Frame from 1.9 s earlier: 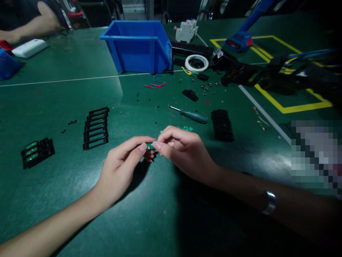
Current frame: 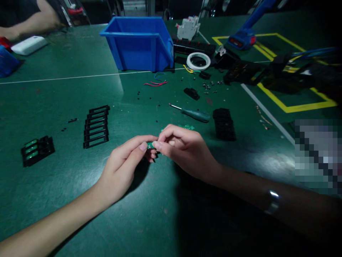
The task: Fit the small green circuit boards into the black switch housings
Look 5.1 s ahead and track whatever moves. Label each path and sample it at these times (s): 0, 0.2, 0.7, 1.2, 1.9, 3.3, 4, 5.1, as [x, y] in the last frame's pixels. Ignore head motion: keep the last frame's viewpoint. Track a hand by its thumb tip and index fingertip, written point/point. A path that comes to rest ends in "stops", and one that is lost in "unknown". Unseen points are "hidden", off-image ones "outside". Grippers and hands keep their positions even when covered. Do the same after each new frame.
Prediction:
black switch housing with green circuit board: [150, 146] [150, 146] [151, 146] [151, 146] [152, 147] [158, 154] [152, 158] [151, 157]
left hand: [148, 145]/[158, 140] [148, 145]/[159, 140] [148, 144]/[158, 141] [148, 146]/[159, 142] [148, 144]/[159, 140] [153, 158]/[168, 147] [156, 164]/[169, 148] [154, 163]/[169, 151]
right hand: [153, 146]/[161, 148] [152, 146]/[160, 148] [154, 147]/[160, 147] [155, 147]/[159, 149] [155, 148]/[160, 146] [156, 164]/[143, 155] [155, 168]/[145, 168] [155, 163]/[154, 175]

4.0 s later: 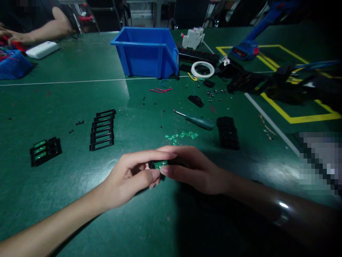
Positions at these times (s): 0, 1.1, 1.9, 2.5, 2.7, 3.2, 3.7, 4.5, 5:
left hand: [162, 171]/[174, 155] [160, 169]/[175, 158] [162, 172]/[179, 158] [160, 171]/[171, 144] [162, 171]/[171, 143] [164, 168]/[171, 146] [162, 168]/[170, 146] [162, 168]/[170, 147] [158, 157]/[173, 152]
right hand: [162, 175]/[152, 174] [162, 170]/[160, 182] [164, 163]/[149, 173] [166, 159]/[155, 174] [166, 159]/[146, 161] [166, 160]/[145, 159] [166, 161]/[145, 158] [166, 162]/[145, 158] [165, 163]/[165, 184]

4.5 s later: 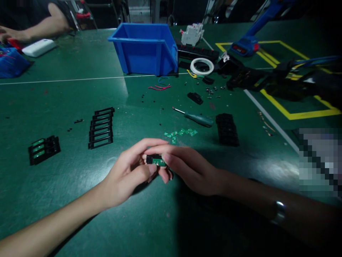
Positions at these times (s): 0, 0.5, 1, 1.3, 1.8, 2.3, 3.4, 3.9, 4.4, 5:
left hand: [161, 165]/[169, 144] [157, 154]/[172, 149] [155, 157]/[170, 145] [156, 158]/[170, 145] [158, 163]/[168, 143] [153, 157]/[169, 143] stops
right hand: [165, 158]/[144, 155] [163, 160]/[163, 181] [165, 158]/[167, 178] [164, 158]/[157, 174] [166, 155]/[146, 159] [168, 157]/[145, 155] stops

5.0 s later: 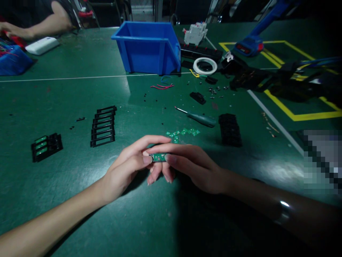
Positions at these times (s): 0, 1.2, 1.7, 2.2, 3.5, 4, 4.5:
black switch housing with green circuit board: [159, 158] [159, 155] [159, 143] [154, 153] [155, 162] [155, 161] [161, 164]
left hand: [154, 156]/[172, 142] [156, 153]/[169, 140] [152, 145]/[148, 141] [146, 155]/[158, 148] [154, 171]/[151, 162] [157, 167]/[149, 162] [157, 165]/[148, 164]
right hand: [167, 160]/[145, 154] [167, 160]/[149, 150] [164, 146]/[157, 138] [152, 166]/[145, 138] [155, 173]/[146, 156] [153, 174]/[147, 159] [150, 180]/[146, 161]

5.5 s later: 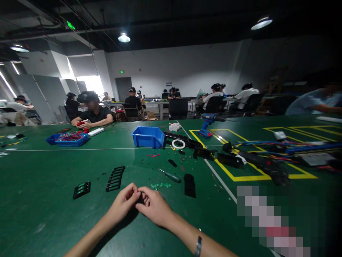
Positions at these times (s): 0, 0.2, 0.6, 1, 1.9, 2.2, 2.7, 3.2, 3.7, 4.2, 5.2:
green-handled screwdriver: [170, 176] [170, 176] [170, 176] [170, 176] [170, 176] [170, 176] [170, 176] [170, 176] [170, 176] [170, 176] [164, 167]
left hand: [141, 192]/[136, 198] [140, 192]/[136, 197] [139, 194]/[136, 199] [139, 193]/[137, 199] [139, 197]/[136, 195] [138, 197]/[136, 197] [136, 194]/[135, 195] [139, 197]/[137, 195] [138, 197]/[137, 190] [138, 200]/[135, 197] [137, 199]/[143, 189]
right hand: [138, 207]/[134, 197] [137, 206]/[134, 196] [134, 209]/[134, 196] [134, 210]/[135, 196] [139, 202]/[136, 190] [137, 204]/[134, 192] [138, 200]/[136, 190] [139, 198]/[137, 193] [139, 196]/[136, 189] [141, 189]/[139, 178] [161, 171]/[160, 169]

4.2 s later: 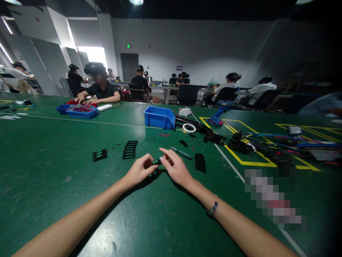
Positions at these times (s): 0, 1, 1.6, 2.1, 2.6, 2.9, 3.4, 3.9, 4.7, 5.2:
green-handled screwdriver: [182, 153] [179, 144] [171, 162] [170, 164] [169, 164] [168, 165] [169, 163] [180, 152] [171, 159] [170, 164]
left hand: [158, 166]/[154, 165] [157, 166]/[161, 159] [157, 166]/[160, 162] [157, 167]/[161, 163] [158, 165]/[161, 165] [158, 167]/[160, 167] [158, 166]/[159, 167] [159, 169]/[160, 169] [159, 168]/[162, 162] [158, 168]/[162, 164]
right hand: [163, 157]/[159, 149] [180, 146]/[177, 145] [168, 161]/[173, 170] [167, 166]/[167, 169] [165, 169]/[166, 167] [164, 169]/[164, 168] [164, 166]/[163, 166] [177, 154]/[176, 150] [173, 163]/[168, 159] [170, 166]/[167, 165]

